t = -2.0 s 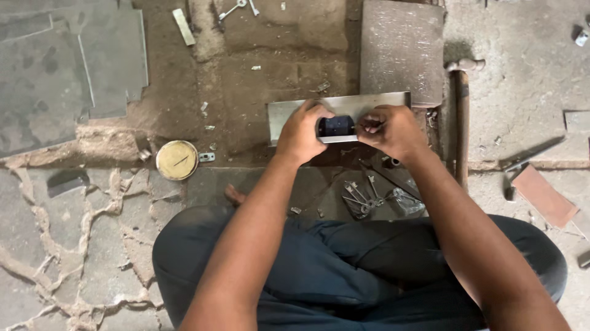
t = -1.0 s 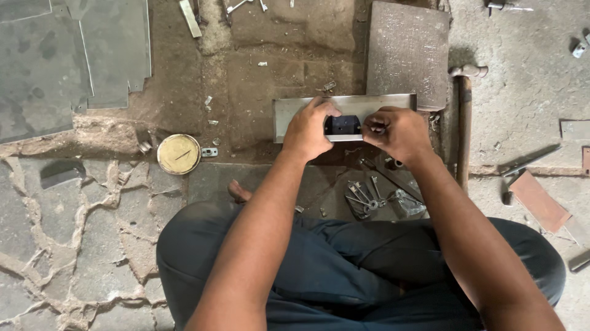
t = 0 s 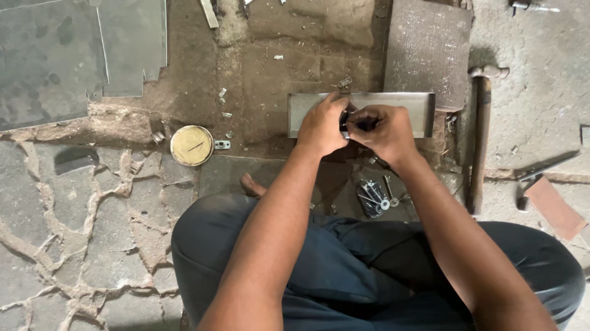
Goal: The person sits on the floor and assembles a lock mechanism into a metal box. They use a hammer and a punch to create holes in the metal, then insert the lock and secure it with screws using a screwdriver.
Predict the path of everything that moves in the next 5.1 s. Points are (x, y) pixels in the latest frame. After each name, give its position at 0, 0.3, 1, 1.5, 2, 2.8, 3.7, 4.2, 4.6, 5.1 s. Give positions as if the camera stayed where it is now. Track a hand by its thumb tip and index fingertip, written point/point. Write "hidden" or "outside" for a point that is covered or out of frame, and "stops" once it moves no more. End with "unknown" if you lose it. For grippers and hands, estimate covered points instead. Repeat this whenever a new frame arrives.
rectangular sheet-metal box: (361, 114) (361, 114) (361, 115) (362, 116) (366, 117) (352, 123) (386, 123) (424, 124) outside outside
black lock mechanism: (355, 123) (355, 122) (356, 122) (358, 124) (361, 124) (355, 128) (377, 123) (399, 95) (342, 183) (323, 194)
left hand: (348, 133)/(352, 110) (348, 134)/(349, 108) (346, 137)/(349, 105) (347, 138)/(349, 105) (351, 138)/(358, 110) (360, 139)/(351, 115) (359, 137)/(370, 109) (347, 138)/(363, 86) (380, 115)/(372, 57) (396, 179)/(399, 145)
right hand: (351, 127)/(354, 118) (348, 128)/(364, 112) (347, 127)/(358, 109) (350, 125)/(364, 107) (358, 115)/(375, 99) (197, 128)/(184, 106) (429, 131)/(440, 105) (400, 111)/(404, 90) (342, 196)/(342, 182) (453, 174)/(455, 168)

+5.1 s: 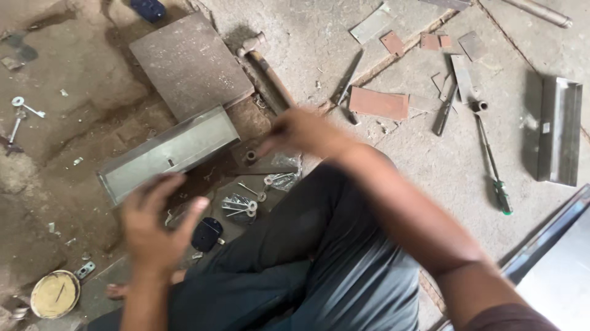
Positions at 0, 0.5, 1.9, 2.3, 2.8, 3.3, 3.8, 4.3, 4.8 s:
rectangular sheet-metal box: (170, 154) (170, 154) (116, 155) (135, 162) (144, 162) (138, 152) (156, 153) (150, 151) (150, 154)
steel punch: (348, 78) (365, 75) (147, 175) (142, 177) (149, 179) (147, 176) (127, 130) (154, 148) (161, 149)
left hand: (205, 204)/(180, 179) (341, 238)/(314, 183) (166, 188)/(153, 188) (165, 192)/(148, 187) (170, 196)/(152, 187) (169, 193)/(153, 186) (147, 128)/(147, 122) (173, 146)/(169, 146) (179, 147)/(173, 147)
right hand: (270, 154)/(277, 144) (354, 97)/(363, 104) (227, 142)/(220, 135) (235, 151)/(232, 137) (233, 156)/(225, 141) (231, 130)/(244, 118) (243, 133)/(251, 126) stops

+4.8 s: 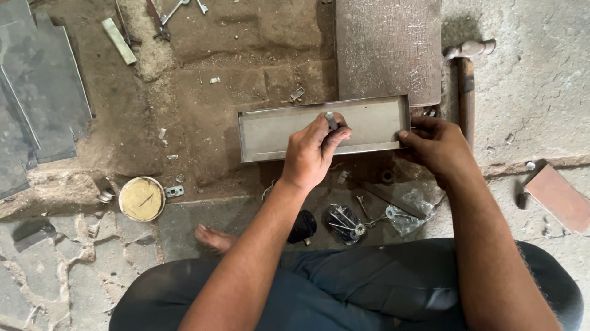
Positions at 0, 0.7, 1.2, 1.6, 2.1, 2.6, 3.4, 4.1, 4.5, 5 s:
rectangular sheet-metal box: (324, 129) (339, 137) (339, 137) (339, 137) (339, 137) (339, 137) (352, 146) (354, 139) (357, 139) (361, 134)
steel punch: (332, 124) (363, 130) (369, 130) (375, 131) (374, 136) (343, 126) (320, 137) (333, 144) stops
wooden-handled ball-peen hammer: (466, 106) (521, 99) (470, 204) (567, 234) (478, 200) (556, 187) (523, 211) stops
left hand: (348, 129)/(340, 125) (378, 135)/(368, 122) (380, 139)/(371, 126) (385, 143)/(373, 129) (383, 137)/(373, 125) (356, 129)/(353, 126) (336, 143)/(330, 140) (347, 149)/(340, 144) (349, 152)/(342, 144) (349, 146)/(341, 140)
right hand: (402, 134)/(409, 123) (512, 127)/(529, 135) (492, 276)/(475, 277) (525, 279)/(484, 302) (500, 252)/(488, 270) (496, 162)/(537, 136) (435, 143)/(440, 124) (437, 142)/(440, 124) (441, 142)/(445, 123) (447, 139)/(452, 119)

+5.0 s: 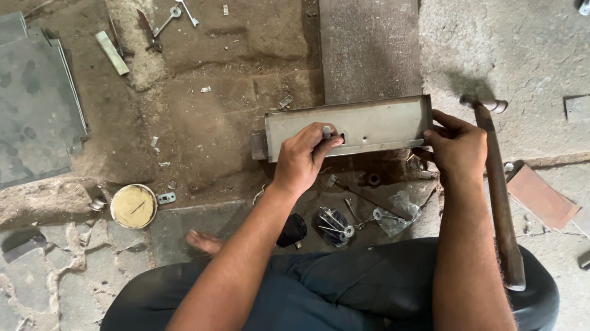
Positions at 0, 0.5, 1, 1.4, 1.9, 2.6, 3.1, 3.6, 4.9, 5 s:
rectangular sheet-metal box: (349, 128) (356, 127) (356, 127) (356, 127) (356, 127) (356, 127) (372, 113) (372, 46) (304, 108) (323, 111)
steel punch: (326, 135) (336, 133) (348, 123) (349, 122) (355, 114) (350, 116) (255, 170) (116, 147) (359, 111) (397, 95)
wooden-handled ball-peen hammer: (497, 184) (497, 184) (455, 209) (482, 215) outside hidden hidden hidden hidden hidden
left hand: (339, 139)/(331, 133) (349, 140)/(339, 130) (357, 130)/(345, 123) (356, 128)/(344, 120) (360, 128)/(346, 118) (355, 130)/(346, 122) (296, 166)/(307, 167) (128, 150)/(155, 148) (333, 159)/(317, 121) (320, 145)/(294, 89)
right hand: (427, 133)/(431, 115) (472, 157)/(493, 143) (482, 252)/(458, 270) (515, 270)/(476, 296) (582, 284)/(523, 297) (431, 271)/(450, 247) (331, 206)/(346, 150) (348, 166)/(399, 93) (367, 109)/(357, 99) (397, 103)/(401, 90)

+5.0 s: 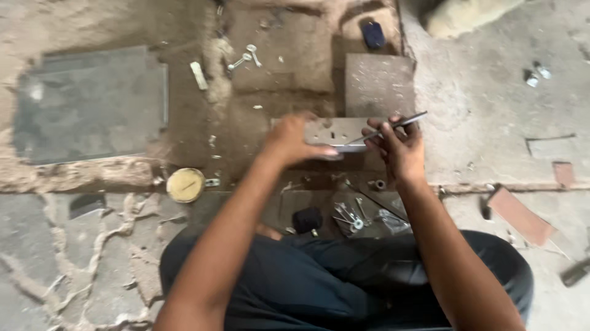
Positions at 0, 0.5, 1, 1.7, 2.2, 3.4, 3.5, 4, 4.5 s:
rectangular sheet-metal box: (336, 136) (331, 140) (341, 142) (336, 142) (342, 141) (336, 141) (331, 136) (326, 138) (324, 134)
steel punch: (387, 128) (339, 111) (304, 114) (306, 117) (321, 127) (381, 102) (406, 118) (373, 115) (364, 114)
right hand: (387, 132)/(390, 126) (330, 110)/(334, 102) (303, 119)/(302, 100) (311, 122)/(310, 101) (322, 128)/(322, 115) (362, 126)/(367, 113) (387, 128)/(389, 120) (369, 113)/(369, 110) (360, 114)/(360, 112)

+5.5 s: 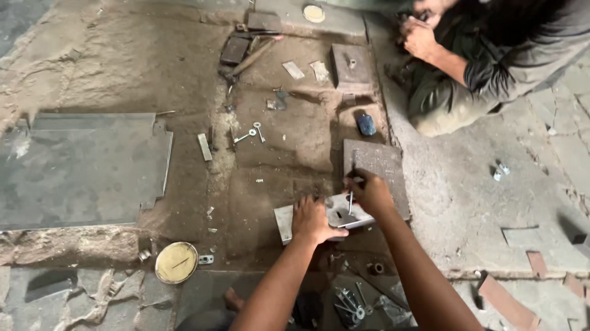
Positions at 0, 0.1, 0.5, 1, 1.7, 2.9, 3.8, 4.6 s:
rectangular sheet-metal box: (334, 216) (336, 216) (335, 217) (341, 213) (337, 212) (278, 146) (298, 163) (296, 196)
steel punch: (352, 184) (345, 202) (340, 183) (367, 207) (369, 198) (383, 224) stops
left hand: (347, 240)/(323, 200) (348, 238)/(323, 194) (347, 237)/(324, 194) (350, 234)/(329, 191) (348, 232)/(326, 194) (292, 194)/(240, 168) (309, 201)/(261, 155) (302, 230)/(292, 174)
right hand: (348, 192)/(347, 189) (353, 203)/(351, 197) (333, 185)/(335, 179) (357, 193)/(359, 186) (365, 194)/(360, 190) (330, 236)/(336, 204) (318, 227)/(320, 182) outside

